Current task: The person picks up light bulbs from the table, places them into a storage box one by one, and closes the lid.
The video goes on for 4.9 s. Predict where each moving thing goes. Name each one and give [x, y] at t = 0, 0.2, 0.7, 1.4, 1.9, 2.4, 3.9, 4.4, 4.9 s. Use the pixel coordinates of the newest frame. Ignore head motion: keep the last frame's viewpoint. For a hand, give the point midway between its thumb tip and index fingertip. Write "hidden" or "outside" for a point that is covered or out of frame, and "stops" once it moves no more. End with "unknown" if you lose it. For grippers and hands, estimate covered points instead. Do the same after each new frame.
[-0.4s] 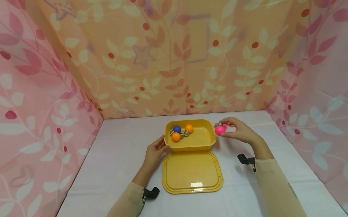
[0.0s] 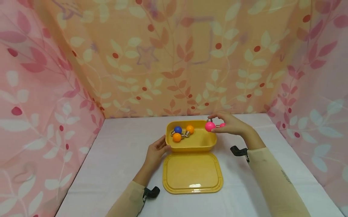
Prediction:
pink light bulb: [210, 126] [202, 126] [194, 131] [195, 137] [193, 140] stops
right hand: [210, 125] [202, 125] [192, 130] [194, 136] [191, 129] [196, 122] [228, 123] [225, 127] [224, 128]

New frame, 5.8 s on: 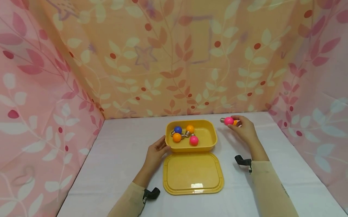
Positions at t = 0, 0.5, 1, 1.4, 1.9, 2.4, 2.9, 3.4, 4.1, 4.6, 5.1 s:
pink light bulb: [228, 121] [224, 119] [214, 122] [206, 124] [200, 126] [197, 130] [203, 131] [207, 134] stops
right hand: [230, 121] [226, 119] [215, 123] [207, 125] [198, 127] [196, 130] [198, 127] [203, 124] [216, 125] [226, 121] [234, 118]

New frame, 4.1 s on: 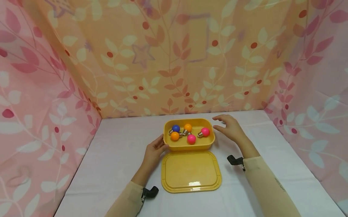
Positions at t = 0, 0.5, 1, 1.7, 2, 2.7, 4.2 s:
orange light bulb: [231, 121] [231, 121] [231, 121] [230, 122] [230, 122] [229, 122] [215, 124]
right hand: [213, 123] [224, 119] [232, 117] [230, 120] [231, 121] [231, 121] [216, 123]

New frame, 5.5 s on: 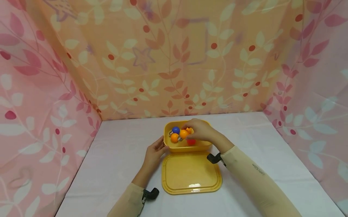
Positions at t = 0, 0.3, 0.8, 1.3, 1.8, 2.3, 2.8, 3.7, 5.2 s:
orange light bulb: [183, 134] [181, 137] [180, 140] [180, 142] stops
left hand: [165, 141] [165, 142] [165, 141] [165, 141] [165, 142] [165, 141] [165, 141] [164, 148] [162, 173]
right hand: [183, 134] [179, 138] [178, 141] [180, 141] [183, 137] [189, 138] [198, 141] [210, 147] [217, 166]

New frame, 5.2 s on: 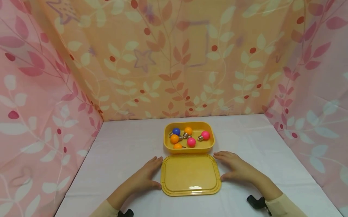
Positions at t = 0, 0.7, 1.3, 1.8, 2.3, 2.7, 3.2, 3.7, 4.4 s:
yellow plastic box lid: [191, 175] [191, 175] [191, 171] [196, 164] [196, 158] [196, 153] [194, 141] [192, 137] [191, 136]
left hand: [161, 174] [163, 176] [160, 170] [161, 163] [161, 154] [161, 153] [161, 151] [159, 145] [160, 145]
right hand: [217, 169] [216, 172] [219, 169] [223, 159] [224, 156] [225, 153] [225, 149] [225, 142] [222, 143]

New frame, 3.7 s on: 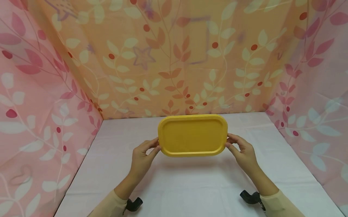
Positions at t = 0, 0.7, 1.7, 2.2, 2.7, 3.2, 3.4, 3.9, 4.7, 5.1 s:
yellow plastic box lid: [192, 136] [191, 134] [190, 130] [190, 128] [190, 130] [190, 132] stops
left hand: [159, 144] [160, 143] [160, 139] [162, 135] [164, 134] [164, 136] [165, 137] [165, 138] [165, 139] [163, 142]
right hand: [225, 140] [222, 142] [219, 134] [217, 133] [215, 134] [214, 136] [214, 137] unknown

